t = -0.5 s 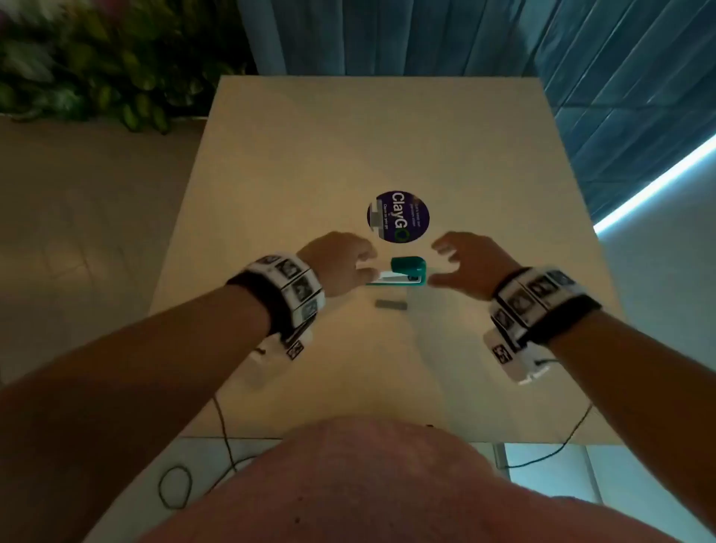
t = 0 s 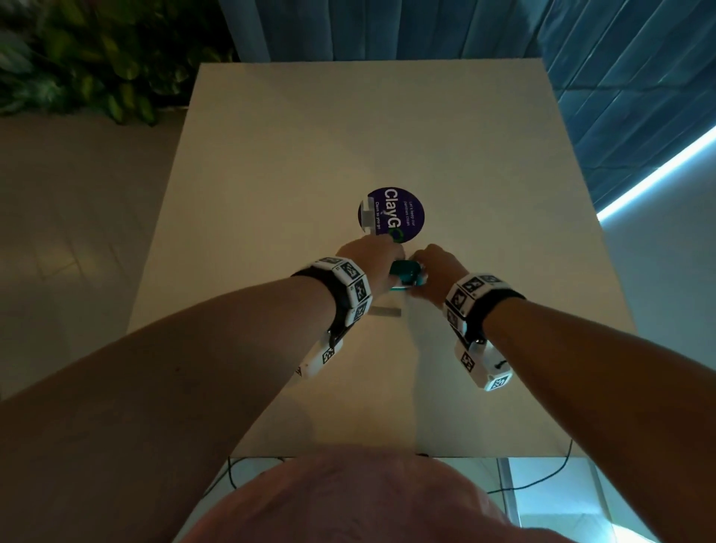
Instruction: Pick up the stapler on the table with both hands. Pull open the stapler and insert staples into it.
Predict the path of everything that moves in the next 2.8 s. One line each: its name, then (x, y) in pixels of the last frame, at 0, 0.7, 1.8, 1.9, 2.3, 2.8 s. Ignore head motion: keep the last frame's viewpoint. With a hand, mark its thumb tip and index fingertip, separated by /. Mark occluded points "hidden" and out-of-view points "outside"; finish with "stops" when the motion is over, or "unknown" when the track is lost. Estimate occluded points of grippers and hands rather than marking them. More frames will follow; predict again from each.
teal stapler: (404, 275) (363, 274) (351, 276) stops
strip of metal staples: (385, 311) (385, 311) (383, 302) (390, 279) (394, 273) hidden
left hand: (396, 278)/(399, 265) (310, 276)/(308, 253) (300, 289)/(297, 275) stops
right hand: (410, 286)/(412, 268) (407, 293)/(409, 270) (381, 299)/(379, 299) (386, 275)/(385, 277) (392, 267)/(389, 272) (400, 285)/(397, 251)

